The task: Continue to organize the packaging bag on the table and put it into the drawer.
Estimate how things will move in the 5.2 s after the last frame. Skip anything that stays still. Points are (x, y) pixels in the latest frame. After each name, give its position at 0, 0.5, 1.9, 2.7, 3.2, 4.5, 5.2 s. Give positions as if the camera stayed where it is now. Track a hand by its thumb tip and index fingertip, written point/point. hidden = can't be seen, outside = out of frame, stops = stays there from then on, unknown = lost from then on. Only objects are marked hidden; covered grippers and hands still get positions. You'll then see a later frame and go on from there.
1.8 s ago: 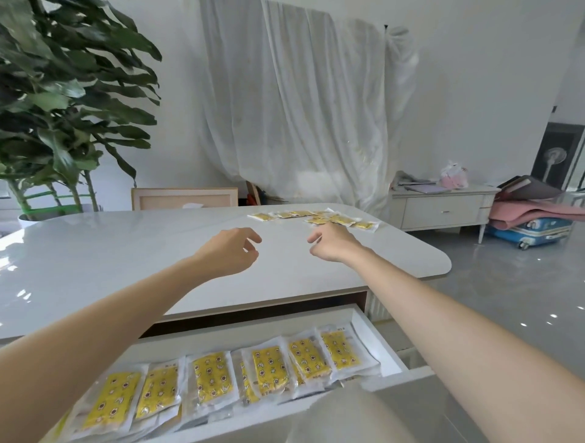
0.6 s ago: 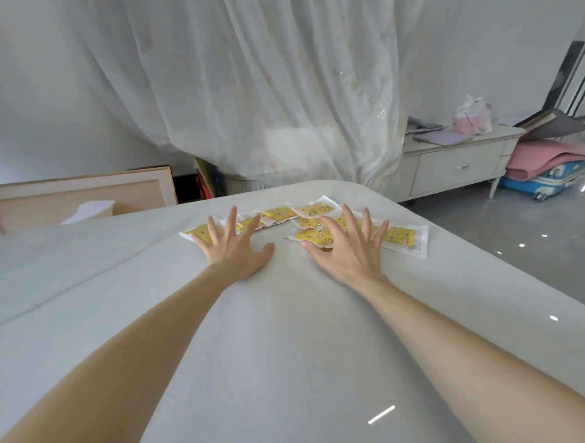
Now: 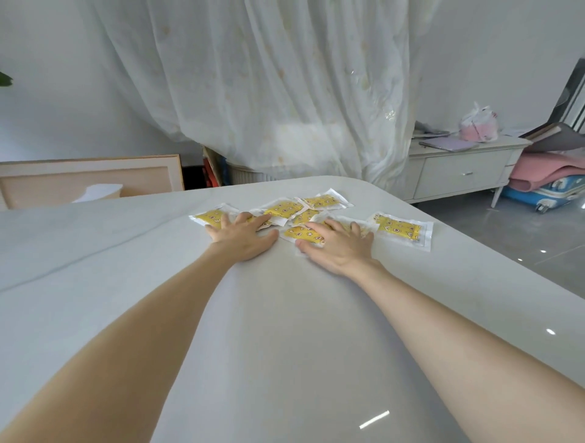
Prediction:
yellow patterned packet: (213, 217) (213, 217) (222, 216) (122, 308) outside outside outside
yellow patterned packet: (347, 228) (317, 303) (299, 324) (299, 324) (275, 414) outside outside
yellow patterned packet: (400, 229) (400, 229) (388, 218) (385, 301) outside stops
yellow patterned packet: (323, 201) (323, 201) (320, 200) (277, 260) (265, 279) stops
yellow patterned packet: (283, 209) (241, 271) (190, 315) stops
yellow patterned packet: (256, 221) (204, 303) hidden (140, 389) stops
yellow patterned packet: (304, 234) (253, 322) hidden (221, 382) stops
left hand: (275, 228)/(269, 213) (206, 320)/(215, 288) (260, 221)/(259, 211) (183, 305)/(191, 292) outside unknown
right hand: (299, 240)/(306, 223) (242, 342)/(251, 298) (305, 207)/(322, 195) (278, 267)/(292, 263) (229, 410)/(229, 365) outside/(281, 404) outside/(297, 392)

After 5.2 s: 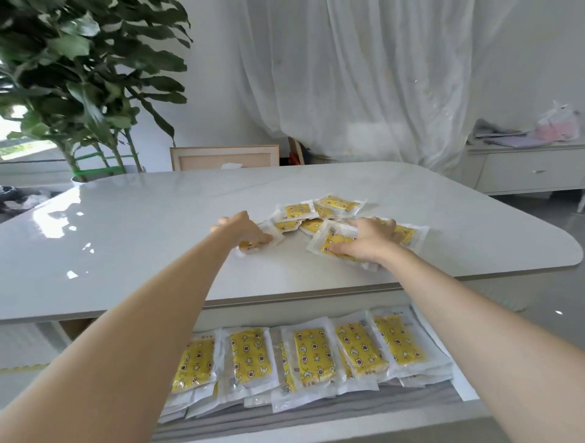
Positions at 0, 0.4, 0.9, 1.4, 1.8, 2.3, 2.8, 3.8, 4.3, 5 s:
yellow patterned packet: (256, 239) (252, 251) (326, 358) (334, 338) (339, 353) (341, 350) (330, 342) stops
yellow patterned packet: (340, 245) (356, 258) (407, 362) (386, 329) (387, 343) (396, 338) (399, 341) stops
yellow patterned packet: (404, 235) (404, 235) (404, 235) (404, 235) (404, 235) (404, 235) (404, 235) (381, 241) (393, 253) (399, 261)
yellow patterned packet: (336, 235) (336, 235) (336, 235) (336, 235) (336, 235) (336, 235) (336, 235) (336, 235) (334, 240) (281, 252)
left hand: (276, 237)/(244, 217) (273, 260)/(255, 234) (338, 333)/(343, 333) (331, 314)/(324, 305) (359, 361)/(346, 321) (351, 368)/(347, 329) (352, 268)/(342, 272) (309, 250)/(304, 236) (311, 240)/(306, 225) (259, 229)/(273, 218)
right hand: (328, 245)/(352, 228) (330, 257)/(361, 240) (402, 339)/(397, 344) (403, 312)/(401, 312) (392, 374)/(360, 324) (401, 374)/(375, 325) (407, 272)/(399, 269) (341, 238)/(332, 229) (340, 249)/(341, 266) (288, 245)/(291, 258)

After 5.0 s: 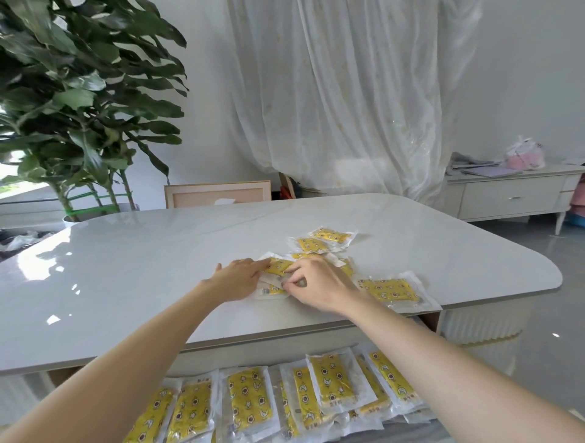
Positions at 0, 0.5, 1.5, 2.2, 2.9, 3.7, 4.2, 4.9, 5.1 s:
yellow patterned packet: (276, 267) (265, 293) (261, 300) (279, 413) (274, 394) stops
yellow patterned packet: (279, 289) (289, 312) (307, 313) (364, 390) (366, 375) stops
yellow patterned packet: (307, 257) (307, 257) (307, 257) (307, 257) (307, 257) (307, 257) (307, 257) (308, 263) (300, 271)
yellow patterned packet: (343, 268) (343, 268) (343, 268) (343, 268) (343, 268) (343, 268) (343, 268) (330, 279) (331, 287)
left hand: (256, 266)/(269, 255) (259, 266)/(261, 256) (267, 297)/(256, 289) (270, 416)/(274, 416) (277, 393)/(282, 349) (307, 327)/(317, 324) (317, 286)/(320, 266) (292, 268)/(307, 261) (286, 273)/(298, 271)
right hand: (285, 281)/(288, 294) (286, 289)/(304, 313) (300, 298)/(305, 293) (375, 390)/(372, 394) (376, 381)/(348, 348) (374, 310)/(356, 310) (370, 287)/(372, 287) (345, 280)/(330, 276) (346, 289)/(351, 303)

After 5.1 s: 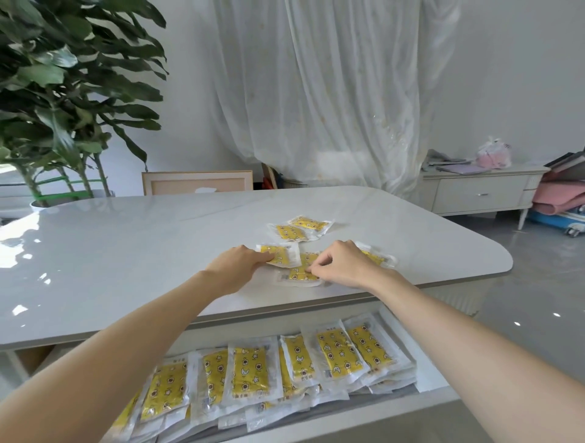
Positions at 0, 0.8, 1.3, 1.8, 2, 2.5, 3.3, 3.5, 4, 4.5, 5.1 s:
yellow patterned packet: (375, 258) (375, 258) (375, 258) (375, 258) (375, 258) (373, 270) (355, 326) (361, 366) (328, 368) (296, 364) (298, 364)
yellow patterned packet: (277, 255) (260, 268) (259, 260) (290, 248) (294, 250) (293, 256) (278, 298) (273, 336) (246, 384) (222, 370) (221, 388)
yellow patterned packet: (305, 269) (302, 272) (302, 256) (366, 248) (358, 259) (359, 259) (341, 289) (347, 336) (327, 344) (301, 342) (293, 343)
left hand: (262, 256)/(275, 255) (274, 279)/(258, 247) (270, 263)/(262, 235) (293, 248)/(281, 223) (295, 249)/(284, 225) (296, 256)/(285, 229) (279, 302)/(281, 270) (272, 334)/(277, 324) (245, 375)/(243, 357) (214, 360)/(209, 346) (222, 417)/(254, 356)
right hand: (319, 271)/(323, 284) (287, 289)/(304, 241) (311, 269)/(310, 261) (382, 232)/(386, 233) (376, 232)/(398, 230) (343, 264)/(373, 229) (340, 302)/(334, 295) (349, 342)/(341, 339) (330, 354)/(331, 345) (314, 336)/(323, 326) (306, 340)/(317, 325)

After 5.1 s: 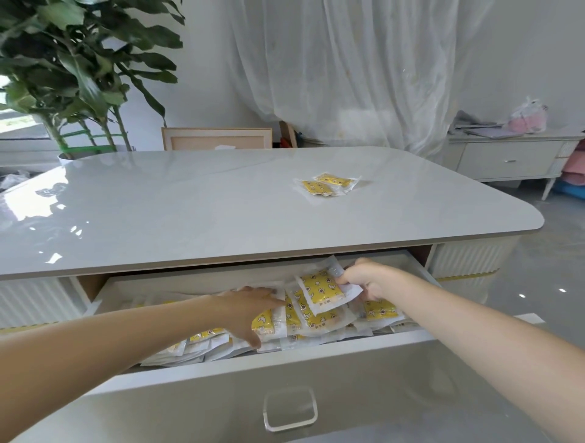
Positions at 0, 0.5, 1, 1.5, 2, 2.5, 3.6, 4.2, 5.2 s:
yellow patterned packet: (335, 181) (335, 181) (335, 181) (335, 181) (335, 181) (338, 179) (333, 221) (339, 237) (355, 284)
yellow patterned packet: (317, 188) (317, 188) (317, 188) (317, 188) (317, 188) (313, 191) (277, 232) (274, 238) (303, 297)
yellow patterned packet: (261, 320) (235, 315) stops
yellow patterned packet: (323, 287) (285, 302) (287, 308) (287, 308) (287, 308) (287, 308) (287, 308) (287, 308) hidden
left hand: (261, 343)/(287, 296) (241, 341)/(255, 291) (286, 310)/(293, 293) (313, 229)/(314, 223) (332, 197)/(324, 173) (331, 196)/(327, 188) (291, 233)/(288, 213) (287, 233)/(278, 214) (303, 287)/(313, 267)
right hand: (335, 284)/(344, 273) (302, 299)/(307, 288) (322, 282)/(316, 282) (357, 213)/(351, 207) (350, 193)/(347, 178) (342, 187)/(336, 184) (332, 223)/(341, 212) (321, 240)/(338, 232) (371, 290)/(373, 275)

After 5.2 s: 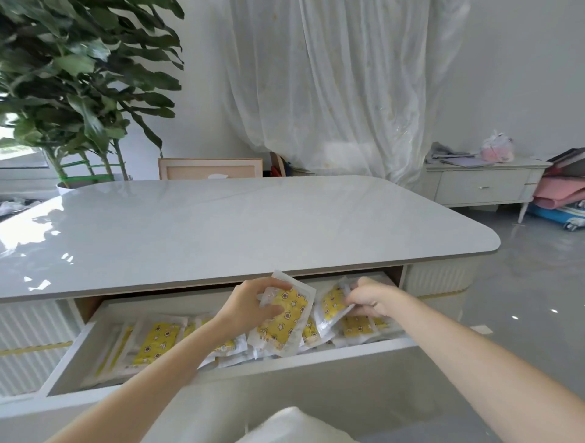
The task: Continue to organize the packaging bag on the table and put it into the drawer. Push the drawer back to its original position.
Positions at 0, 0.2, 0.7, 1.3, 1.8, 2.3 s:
white drawer: (256, 352) (256, 352) (256, 352) (256, 352) (256, 352) (262, 324)
yellow patterned packet: (334, 304) (340, 315) (268, 329) (265, 331) (256, 337) hidden
yellow patterned packet: (283, 316) (280, 324) (218, 334) (190, 345) (175, 348) hidden
left hand: (283, 307)/(292, 288) (280, 315)/(289, 296) (211, 329)/(220, 312) (200, 324)/(211, 306) (199, 314)/(210, 307) (227, 322)/(206, 277)
right hand: (347, 310)/(350, 296) (347, 303)/(345, 290) (297, 328)/(285, 327) (280, 327)/(273, 327) (260, 311)/(260, 321) (260, 325)/(273, 260)

